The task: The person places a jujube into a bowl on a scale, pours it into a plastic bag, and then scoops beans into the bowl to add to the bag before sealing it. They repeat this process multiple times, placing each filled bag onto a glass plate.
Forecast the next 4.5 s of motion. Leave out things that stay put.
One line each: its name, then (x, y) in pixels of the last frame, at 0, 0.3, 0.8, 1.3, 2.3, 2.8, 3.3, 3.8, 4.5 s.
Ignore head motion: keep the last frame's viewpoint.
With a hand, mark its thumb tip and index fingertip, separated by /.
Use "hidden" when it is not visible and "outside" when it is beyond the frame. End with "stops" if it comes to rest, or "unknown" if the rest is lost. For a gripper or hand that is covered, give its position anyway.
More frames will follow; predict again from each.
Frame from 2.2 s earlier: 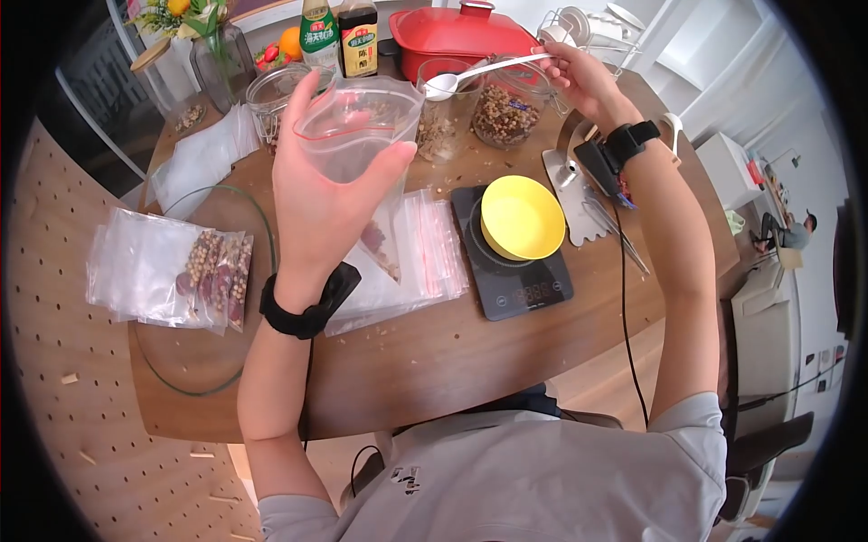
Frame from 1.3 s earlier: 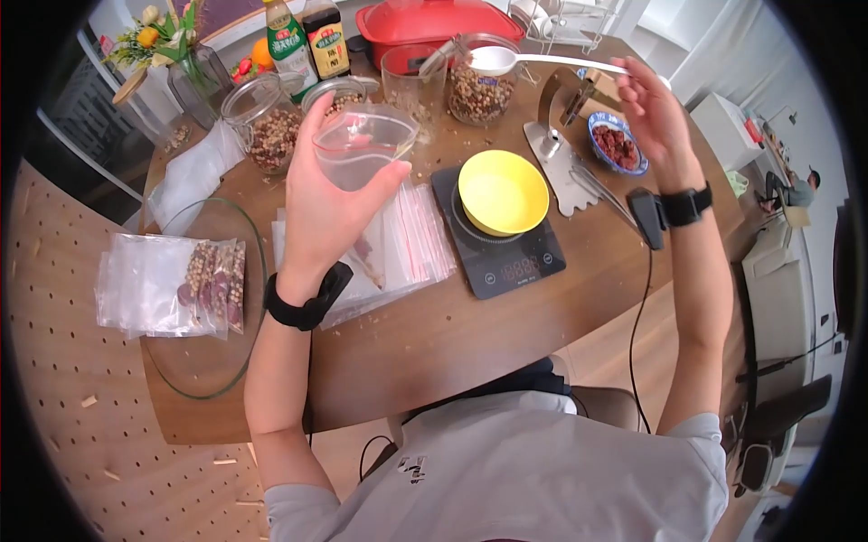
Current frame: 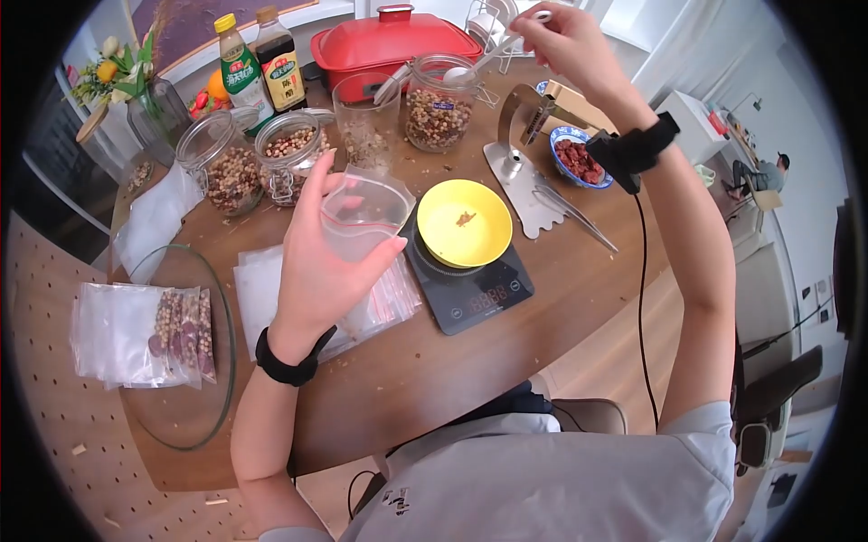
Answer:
yellow bowl: (464, 224) (464, 224) (464, 224) (464, 224) (410, 170) (483, 170) (455, 227) stops
long white spoon: (495, 51) (485, 63) hidden hidden hidden hidden hidden (435, 81) (461, 84)
clear zip bag: (364, 237) (364, 240) (366, 241) (370, 242) (380, 236) (363, 224) (355, 221) stops
left hand: (395, 245)/(330, 153) (396, 245)/(334, 154) (396, 244)/(347, 156) (404, 253)/(356, 161) (414, 254)/(342, 161) (389, 232)/(323, 154) (379, 226)/(311, 151) (379, 227)/(311, 148) (387, 230)/(314, 149)
right hand: (515, 17)/(524, 39) (500, 55)/(503, 45) (526, 346)/(545, 324) (493, 338)/(495, 313) (476, 230)/(454, 234) (515, 217)/(533, 193) (484, 266)/(493, 217) (441, 69)/(447, 71) (532, 54)/(501, 65)

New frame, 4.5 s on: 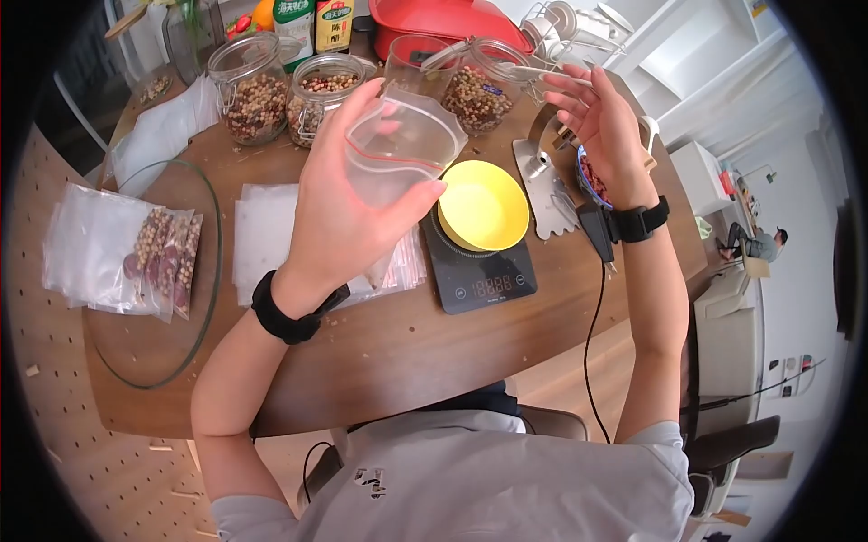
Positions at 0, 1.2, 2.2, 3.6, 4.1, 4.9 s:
yellow bowl: (483, 206) (483, 206) (483, 206) (487, 128) (494, 196) (486, 205)
long white spoon: (532, 72) (603, 115) (530, 67) stops
clear zip bag: (396, 169) (395, 177) (395, 184) (418, 186) (402, 173) (437, 83)
left hand: (431, 187)/(378, 84) (435, 193)/(387, 89) (428, 204)/(404, 96) (454, 220)/(407, 91) (436, 192)/(375, 70) (424, 96)/(322, 5)
right hand: (598, 67)/(563, 68) (650, 136)/(626, 136) (514, 269)/(527, 223) (546, 208)/(547, 203) (510, 238)/(527, 222) (454, 124)/(441, 60)

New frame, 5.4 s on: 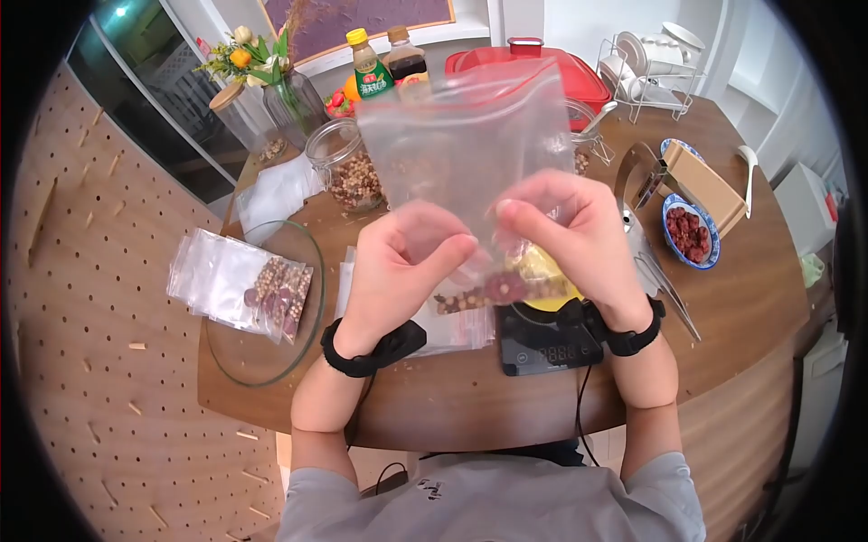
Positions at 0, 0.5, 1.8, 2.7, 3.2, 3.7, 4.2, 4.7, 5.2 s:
clear zip bag: (475, 187) (474, 283) (229, 320) (236, 299) (244, 294) (249, 293) stops
left hand: (466, 240)/(466, 232) (417, 244)/(420, 226) (243, 286)/(263, 280) (227, 274)/(219, 247) (264, 271)/(246, 245) (265, 272)/(250, 249) (254, 272)/(245, 246) (435, 361)/(455, 324) (582, 318)/(607, 294)
right hand: (507, 208)/(499, 204) (520, 248)/(520, 238) (557, 279)/(550, 267) (546, 294)/(544, 278) (551, 283)/(543, 271) (562, 277)/(549, 266) (522, 363)/(537, 352) (669, 324)/(669, 321) (701, 232)/(706, 226)

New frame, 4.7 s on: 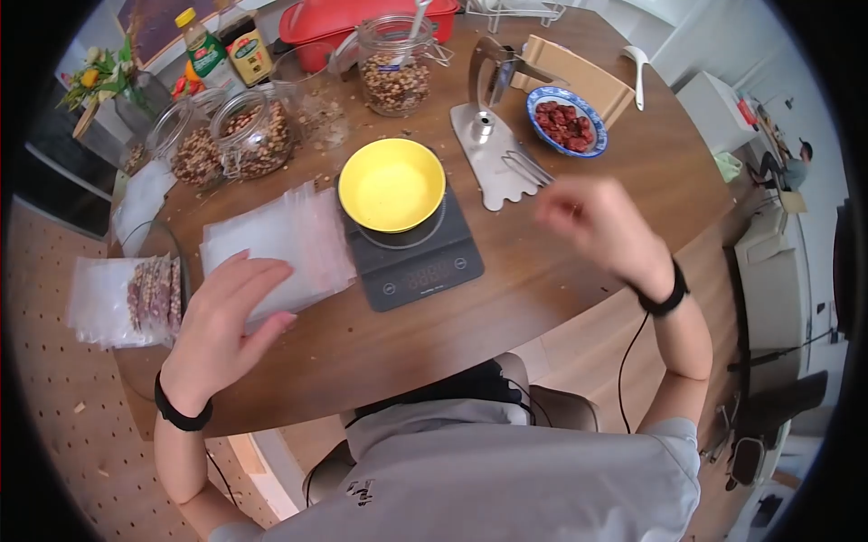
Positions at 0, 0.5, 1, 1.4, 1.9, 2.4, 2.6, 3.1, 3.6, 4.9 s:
clear zip bag: (278, 248) (278, 248) (278, 248) (278, 248) (278, 248) (278, 248) (278, 248) (278, 248) (278, 248) (323, 268)
red jujube: hidden (582, 125) (511, 126) hidden hidden hidden (481, 142) (356, 181) stops
metal lever jujube pitter: (486, 122) (486, 122) (486, 122) (489, 133) (494, 142) (488, 146) (469, 124) stops
left hand: (278, 315)/(283, 269) (423, 226)/(447, 191) (482, 90)/(505, 61) (523, 73)/(551, 45) (503, 110)/(549, 93) (504, 97)/(537, 73) (431, 113)/(472, 71) (271, 243)/(275, 206) (270, 279)/(267, 239) (328, 325)/(294, 202)
right hand: (549, 215)/(549, 211) (582, 123)/(588, 116) (518, 121)/(514, 115) (483, 118)/(496, 111) (483, 113)/(495, 99) (488, 112)/(498, 111) (485, 142)/(490, 135) (401, 187)/(402, 169) (459, 335)/(476, 309) (337, 367)/(304, 305)

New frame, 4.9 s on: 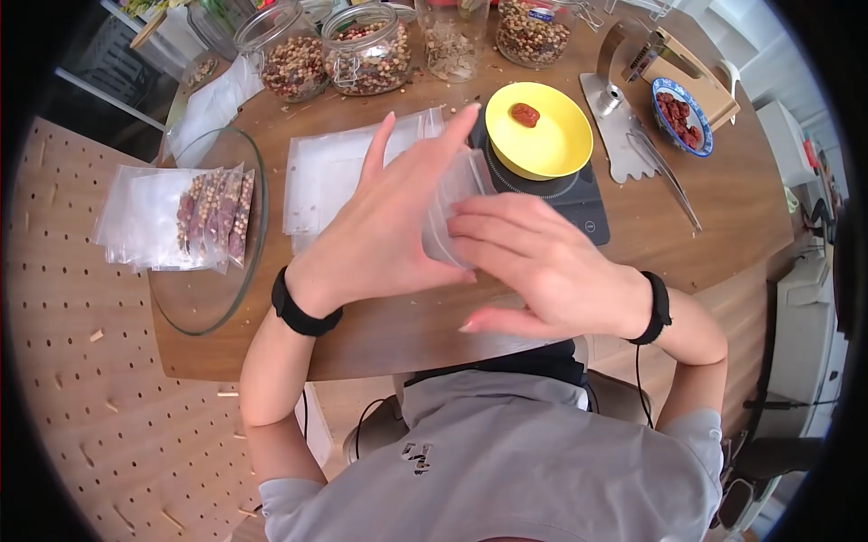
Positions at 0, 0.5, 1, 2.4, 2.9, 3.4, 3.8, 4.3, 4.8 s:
yellow bowl: (538, 131) (538, 131) (538, 131) (491, 93) (488, 55) (538, 136) stops
clear zip bag: (441, 203) (488, 215) (464, 227) (433, 160) (428, 153) (412, 133) stops
red jujube: (525, 115) (525, 115) (525, 115) (463, 118) hidden hidden hidden hidden hidden
left hand: (464, 266)/(475, 110) (501, 254)/(525, 130) (432, 289)/(459, 150) (466, 189)/(424, 82) (465, 177)/(403, 58) (440, 162)/(370, 44) (436, 161)/(371, 38) stops
right hand: (477, 316)/(459, 235) (501, 289)/(499, 240) (524, 273)/(508, 274) (543, 176)/(540, 123) (556, 143)/(532, 94) (558, 192)/(571, 155) (591, 10)/outside outside outside

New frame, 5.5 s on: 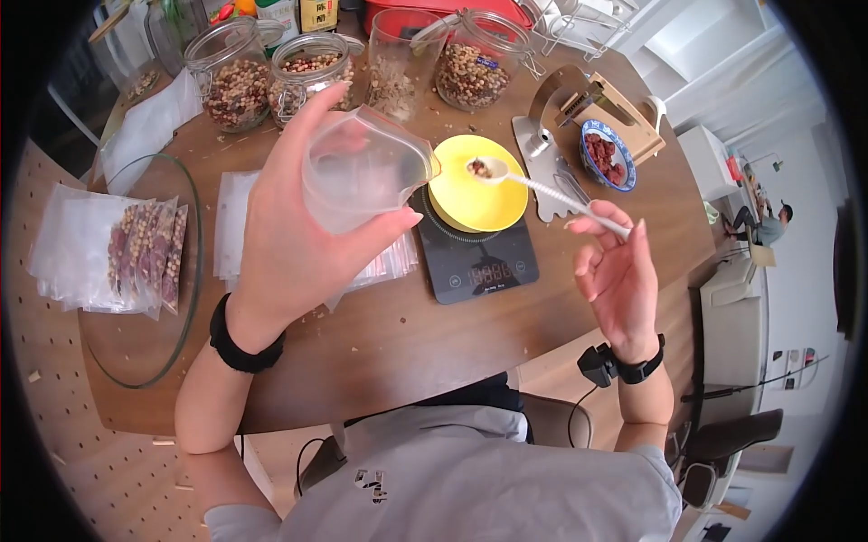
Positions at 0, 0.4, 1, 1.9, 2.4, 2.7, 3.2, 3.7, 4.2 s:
yellow bowl: (477, 184) (477, 184) (477, 184) (477, 184) (477, 184) (479, 184) (491, 152) (439, 120) (497, 82)
long white spoon: (553, 195) (560, 200) (464, 8) (394, 43) stops
clear zip bag: (359, 187) (357, 188) (299, 154) (325, 169) (345, 181) (366, 200) (376, 202) (368, 189) (356, 180)
left hand: (390, 215)/(348, 84) (391, 214)/(346, 80) (351, 174)/(280, 40) (368, 187)/(308, 55) (384, 219)/(345, 83) (399, 239)/(368, 105) (405, 241)/(374, 109) (414, 233)/(337, 79) (406, 223)/(321, 72)
right hand: (645, 217)/(593, 202) (596, 250)/(575, 230) outside (539, 325)/(560, 313) (484, 341)/(501, 312) (501, 239)/(511, 207) (528, 226)/(555, 183) (493, 226)/(464, 185) (550, 172)/(565, 138)

